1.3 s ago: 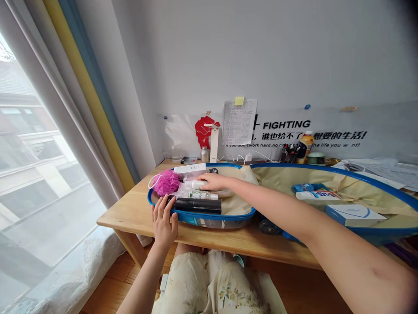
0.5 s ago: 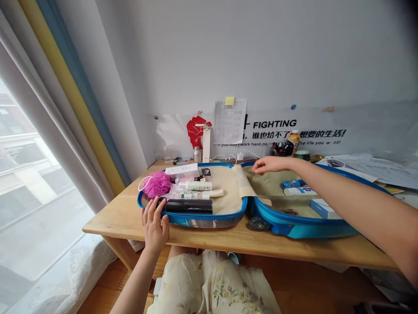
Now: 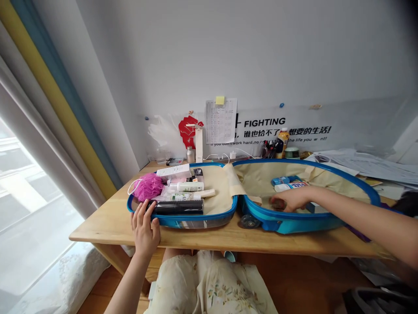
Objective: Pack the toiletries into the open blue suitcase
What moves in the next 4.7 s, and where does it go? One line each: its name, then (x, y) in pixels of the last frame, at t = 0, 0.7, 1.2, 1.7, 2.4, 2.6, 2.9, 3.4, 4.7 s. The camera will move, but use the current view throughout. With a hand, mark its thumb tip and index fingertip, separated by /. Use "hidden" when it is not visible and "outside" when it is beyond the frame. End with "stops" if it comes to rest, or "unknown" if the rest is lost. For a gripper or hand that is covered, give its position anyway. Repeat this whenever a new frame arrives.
small slim beige toiletry item: (277, 204) hidden hidden (269, 202) (260, 175) (226, 174) (207, 194) (210, 199) (208, 201)
white and blue flat box: (315, 207) (315, 207) (315, 207) (315, 207) (315, 207) (315, 207) (315, 207) (315, 207) (308, 191)
right hand: (287, 214)/(272, 205) (293, 217)/(282, 212) (281, 214)/(276, 211) (272, 209)/(272, 208) (256, 182)/(259, 183) (225, 184)/(225, 181) (208, 201)/(212, 199) (221, 195)/(213, 196) (320, 198)/(305, 186)

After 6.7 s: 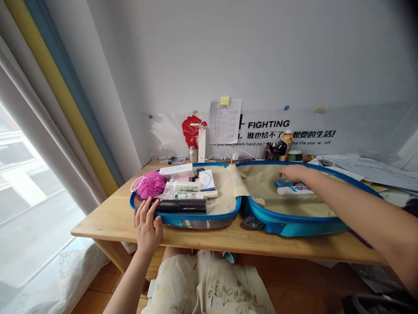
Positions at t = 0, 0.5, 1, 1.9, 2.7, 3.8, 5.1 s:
small blue bottle: (284, 184) hidden hidden (215, 182) (220, 183) stops
toothpaste tube: (295, 189) (295, 189) (295, 189) (295, 189) (286, 190) (170, 174) (144, 180)
left hand: (158, 215)/(158, 199) (157, 215)/(157, 200) (158, 215)/(157, 200) (158, 215)/(157, 199) (158, 215)/(157, 199) (159, 214)/(159, 199) (194, 221)/(200, 210)

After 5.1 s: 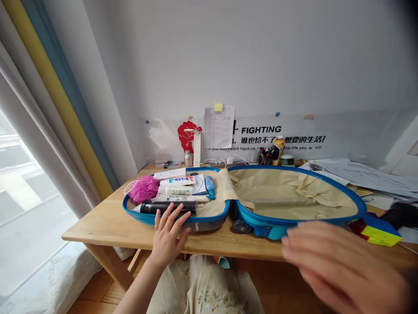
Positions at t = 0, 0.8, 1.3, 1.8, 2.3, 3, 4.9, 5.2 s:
blue suitcase: (238, 199) (227, 202) (199, 201) (188, 201) stops
black cylindrical bottle: (169, 208) (169, 208) (169, 208) (169, 208) (112, 205) (128, 175) (219, 217) (219, 217)
long white box: (170, 174) (170, 174) (170, 174) (170, 174) (170, 174) (170, 174) (170, 174) (183, 173)
left hand: (184, 224)/(190, 213) (183, 218)/(182, 216) (142, 218)/(142, 214) (126, 217)/(129, 214) (121, 204)/(124, 197) (138, 182)/(138, 166) (138, 175)/(145, 165) unknown
right hand: (298, 267)/(282, 248) (285, 225)/(300, 228) (236, 223)/(250, 228) (226, 226)/(226, 221) (270, 223)/(271, 204) stops

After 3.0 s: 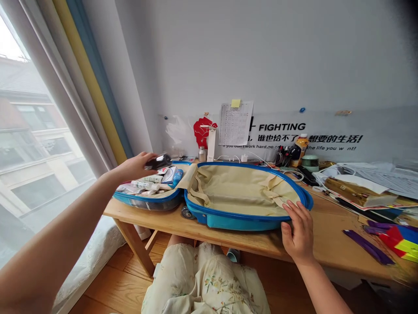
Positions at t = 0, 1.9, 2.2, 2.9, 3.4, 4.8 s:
black cylindrical bottle: (152, 164) (230, 210) stops
long white box: (155, 161) (155, 161) (179, 162) (232, 165) (238, 194) (228, 201)

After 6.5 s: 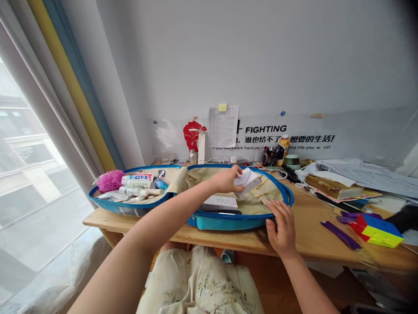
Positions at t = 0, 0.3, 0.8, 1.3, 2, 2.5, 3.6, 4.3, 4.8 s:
white and blue flat box: (247, 181) (257, 201) (257, 205) (252, 205) stops
toothpaste tube: (139, 178) (139, 178) (139, 178) (139, 178) (147, 177) (152, 160) hidden (238, 191) (238, 191)
left hand: (243, 190)/(241, 174) (252, 210)/(254, 196) (252, 214)/(250, 207) (177, 168)/(182, 164) (147, 179)/(145, 175) (152, 161)/(151, 162) unknown

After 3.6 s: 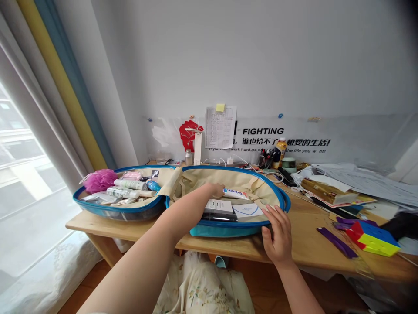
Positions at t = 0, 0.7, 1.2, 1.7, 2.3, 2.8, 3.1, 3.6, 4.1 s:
small blue bottle: (153, 186) (153, 186) (154, 186) (159, 166) (228, 180) (232, 187) stops

